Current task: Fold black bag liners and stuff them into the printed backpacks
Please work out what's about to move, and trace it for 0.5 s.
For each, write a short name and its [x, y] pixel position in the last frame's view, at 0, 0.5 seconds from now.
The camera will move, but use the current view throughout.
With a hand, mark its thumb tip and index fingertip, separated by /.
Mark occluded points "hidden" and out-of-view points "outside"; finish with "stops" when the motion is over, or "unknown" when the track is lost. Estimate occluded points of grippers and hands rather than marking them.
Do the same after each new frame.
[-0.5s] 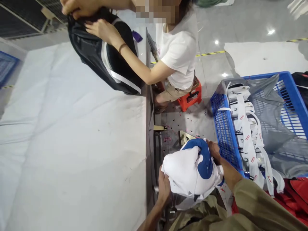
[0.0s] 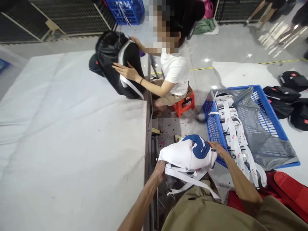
white and blue printed backpack with black lining: [188, 156] [178, 166]
right hand: [208, 140]/[205, 147] [205, 152]/[202, 144]

